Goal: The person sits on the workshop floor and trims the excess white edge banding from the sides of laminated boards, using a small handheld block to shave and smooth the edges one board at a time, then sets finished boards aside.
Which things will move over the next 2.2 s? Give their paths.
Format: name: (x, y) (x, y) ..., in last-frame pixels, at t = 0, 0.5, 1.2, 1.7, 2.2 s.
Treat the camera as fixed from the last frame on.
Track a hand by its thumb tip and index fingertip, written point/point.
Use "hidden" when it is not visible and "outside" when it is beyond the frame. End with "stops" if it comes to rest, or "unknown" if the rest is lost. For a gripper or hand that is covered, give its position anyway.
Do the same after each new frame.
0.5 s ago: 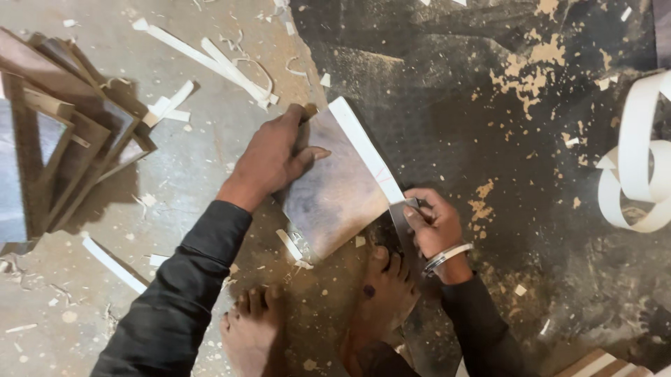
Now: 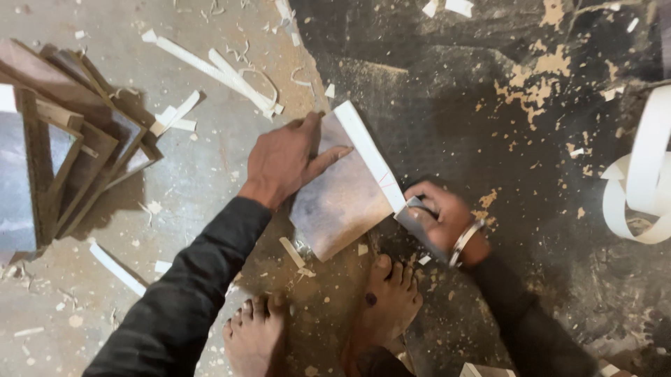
flat metal scraper blade: (419, 228) (417, 221) (413, 217) (387, 150) (378, 126)
excess white edge banding strip: hidden hidden (383, 175) (350, 152) (332, 150)
left hand: (347, 150)/(316, 116) (352, 149)/(323, 110) (352, 147)/(325, 112) (337, 113)/(328, 104) (333, 117)/(327, 108)
right hand: (413, 210)/(407, 197) (409, 206)/(404, 190) (399, 191)/(397, 177) (374, 132)/(373, 118) (367, 106)/(357, 95)

